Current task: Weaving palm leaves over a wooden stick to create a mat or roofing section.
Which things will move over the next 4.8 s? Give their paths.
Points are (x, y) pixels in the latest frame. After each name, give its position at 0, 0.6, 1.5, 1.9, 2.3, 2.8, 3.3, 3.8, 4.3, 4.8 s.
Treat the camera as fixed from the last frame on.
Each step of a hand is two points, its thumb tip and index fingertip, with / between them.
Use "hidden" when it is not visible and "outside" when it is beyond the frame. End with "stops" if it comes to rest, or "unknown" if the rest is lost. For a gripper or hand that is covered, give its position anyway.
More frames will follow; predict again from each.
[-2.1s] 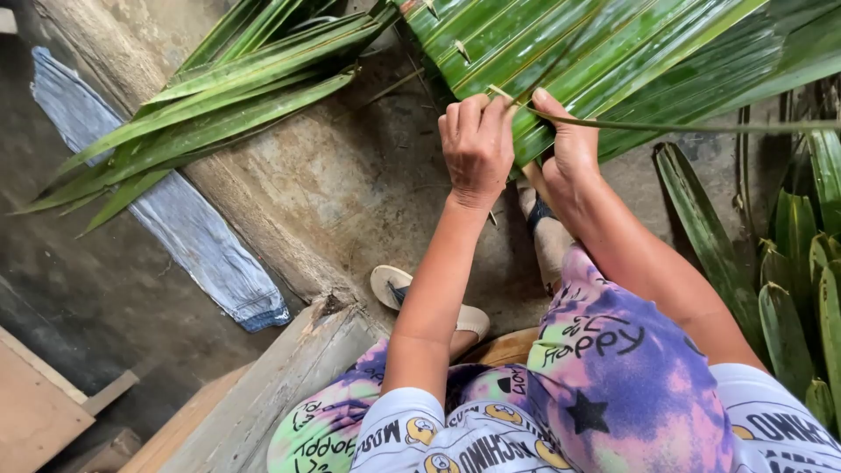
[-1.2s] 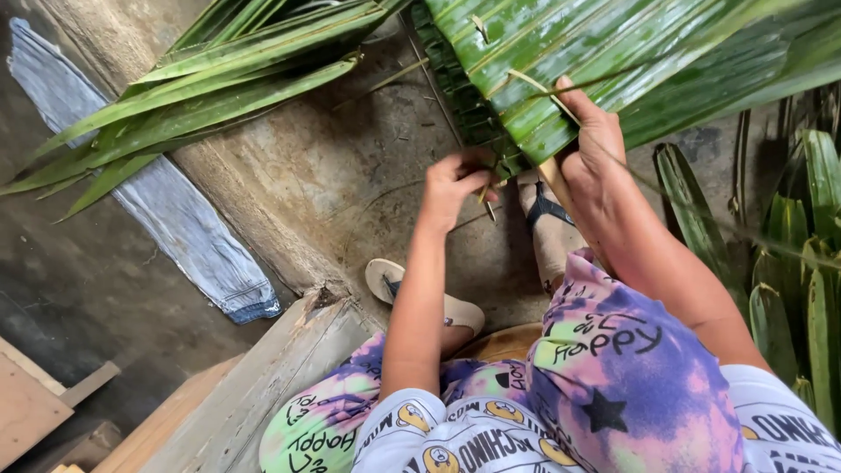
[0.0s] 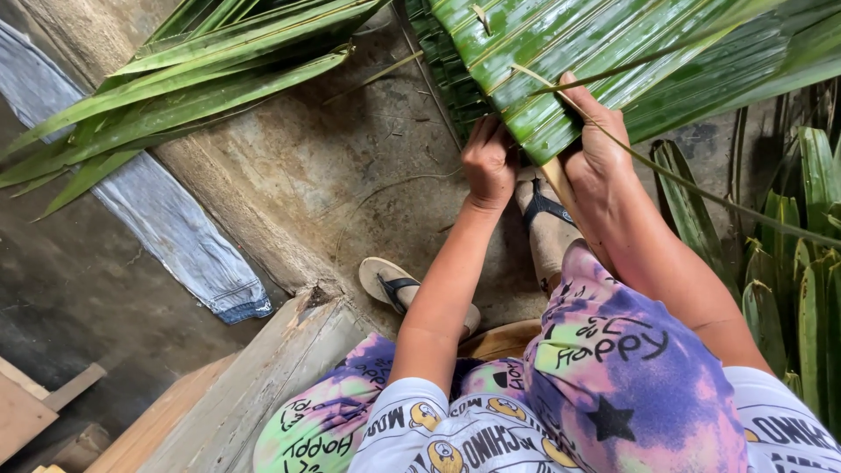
woven palm leaf panel on a wooden stick: (605, 53) (606, 61) outside outside outside outside outside outside outside outside
thin stitching strip: (670, 177) (669, 161) (723, 190) (773, 288) outside (414, 66) (530, 63) (523, 60) (542, 53) (543, 32)
left hand: (522, 136)/(519, 120) (525, 136)/(523, 118) (552, 112)/(552, 113) (592, 184)/(591, 184) unknown
right hand: (568, 83)/(559, 83) (566, 85)/(561, 81) (547, 61)/(562, 83) (550, 60)/(563, 84) (547, 53)/(548, 80) (550, 59)/(563, 87) (558, 55)/(566, 86) (552, 60)/(561, 89) (556, 49)/(578, 81) (556, 37)/(568, 59)

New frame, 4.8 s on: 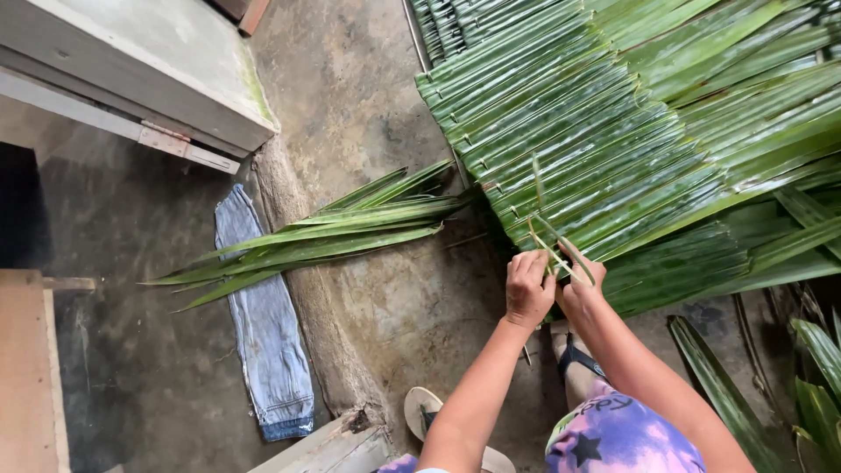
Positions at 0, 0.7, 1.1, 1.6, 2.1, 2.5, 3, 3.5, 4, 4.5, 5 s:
woven palm leaf panel on a wooden stick: (578, 145) (573, 147) (564, 151) (556, 166) (551, 175) (552, 181) (553, 180) (554, 181) (556, 181) (563, 189) (563, 189)
thin stitching strip: (545, 230) (545, 239) (537, 247) (540, 274) (570, 300) (545, 261) (576, 290) (543, 275) (556, 287) (697, 281) (697, 281)
left hand: (556, 269)/(551, 256) (549, 263)/(550, 265) (533, 256)/(534, 263) (576, 309)/(577, 304) (561, 295)/(560, 297) (536, 259)/(536, 260) (558, 277)/(559, 260) (599, 302)/(591, 316) (614, 322)/(602, 337) (575, 332)/(552, 285) (443, 302)/(439, 281)
right hand: (556, 238)/(566, 253) (598, 253)/(603, 249) (533, 231)/(539, 201) (527, 218)/(533, 185) (527, 222)/(532, 190) (528, 223)/(532, 192) (525, 223)/(531, 192) (524, 222)/(532, 190) (524, 222)/(529, 190) (546, 229)/(554, 199) (665, 397)/(665, 373)

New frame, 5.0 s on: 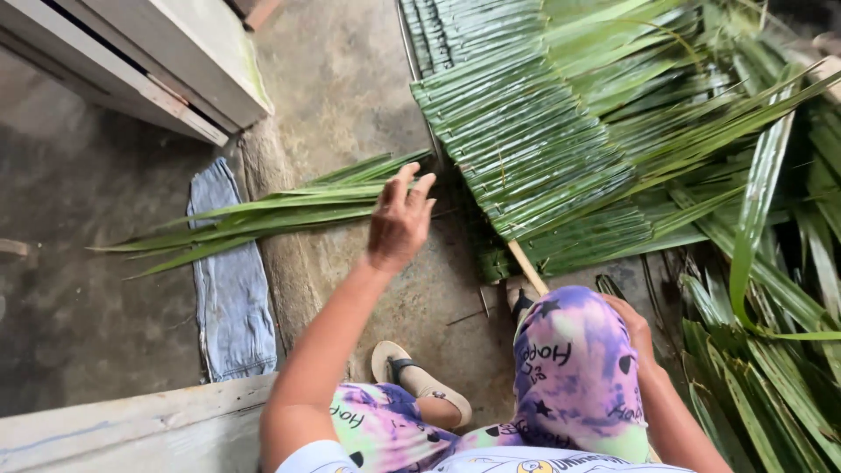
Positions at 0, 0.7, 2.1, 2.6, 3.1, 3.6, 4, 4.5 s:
pair of long green palm leaves: hidden hidden outside outside outside (838, 460) outside outside
left hand: (434, 196)/(434, 174) (366, 234)/(362, 232) (331, 219)/(322, 211) (329, 213)/(322, 204) (321, 221)/(314, 213) (307, 222)/(301, 215) stops
right hand: (595, 306)/(595, 288) (599, 329)/(545, 280) (624, 393)/(616, 383) (766, 466)/(769, 460) (782, 425)/(809, 422) (783, 397)/(817, 378) outside (796, 449)/(804, 416)

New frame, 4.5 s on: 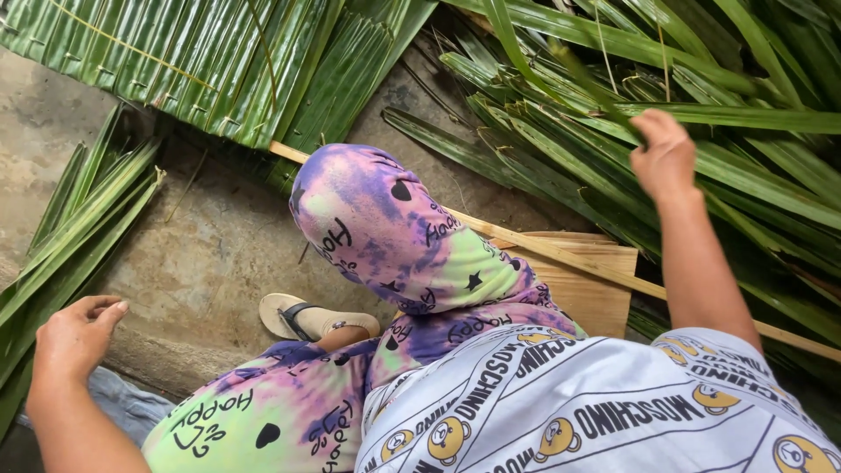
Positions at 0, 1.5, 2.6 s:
pair of long green palm leaves: (664, 151) (628, 198) (642, 143)
right hand: (645, 149)/(633, 120) (565, 177)/(563, 150) (613, 130)/(626, 98)

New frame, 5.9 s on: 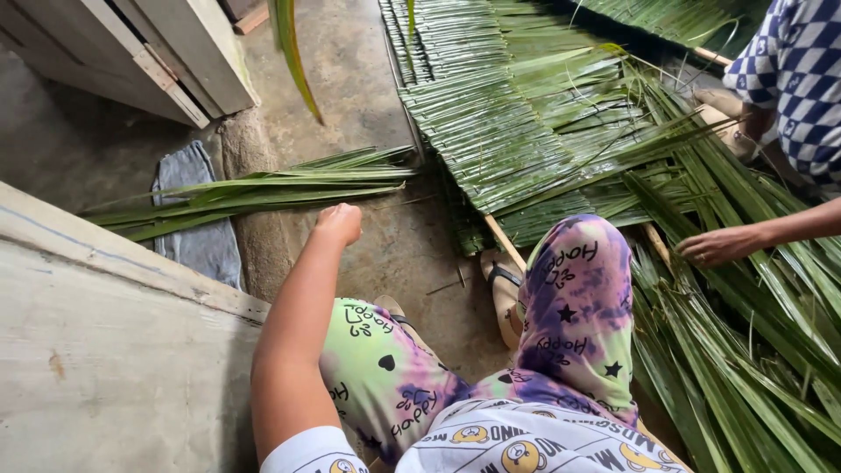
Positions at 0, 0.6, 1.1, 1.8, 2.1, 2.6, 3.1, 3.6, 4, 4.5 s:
pair of long green palm leaves: hidden hidden (613, 127) (571, 135) (576, 142) (536, 156) (514, 181) (536, 157) (508, 155) (504, 146)
left hand: (358, 231)/(351, 227) (398, 247)/(390, 240) (485, 233)/(476, 164) (449, 217)/(451, 159) (426, 206)/(404, 148) (474, 219)/(461, 163) (420, 195)/(414, 173) (443, 222)/(444, 198) (444, 216)/(442, 198) (445, 215)/(439, 195)

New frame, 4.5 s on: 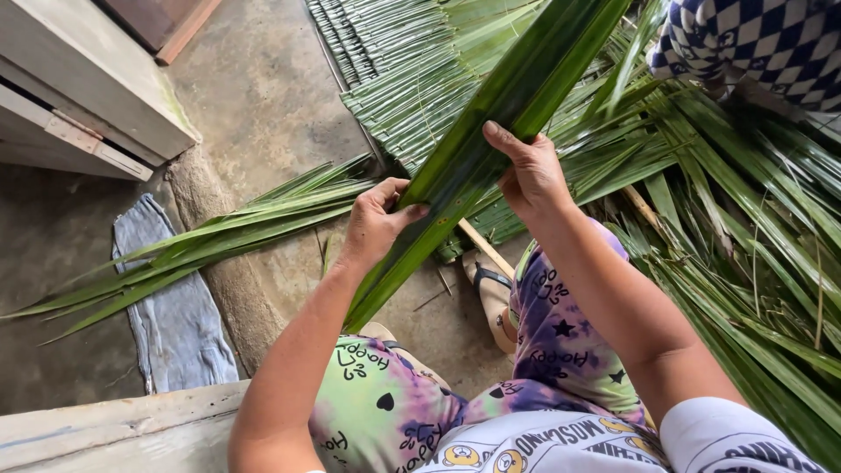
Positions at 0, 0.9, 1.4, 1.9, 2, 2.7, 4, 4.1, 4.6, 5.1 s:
pair of long green palm leaves: (486, 131) (470, 232) (497, 227) (502, 234) (503, 235) (514, 212) (470, 225) (468, 223) stops
left hand: (429, 211)/(421, 191) (469, 228)/(464, 212) (463, 247)/(457, 234) (468, 255)/(459, 239) (470, 257)/(461, 241) (475, 232)/(467, 217) (455, 229)/(450, 215) (452, 227)/(447, 214) (444, 231)/(440, 218) (442, 233)/(437, 219)
right hand: (488, 122)/(495, 112) (556, 199)/(546, 212) (521, 198)/(522, 207) (517, 280)/(518, 293) (518, 285)/(519, 297) (515, 292)/(511, 300) (485, 226)/(486, 226) (487, 225)/(487, 226) (481, 226)/(485, 227) (480, 225)/(483, 226)

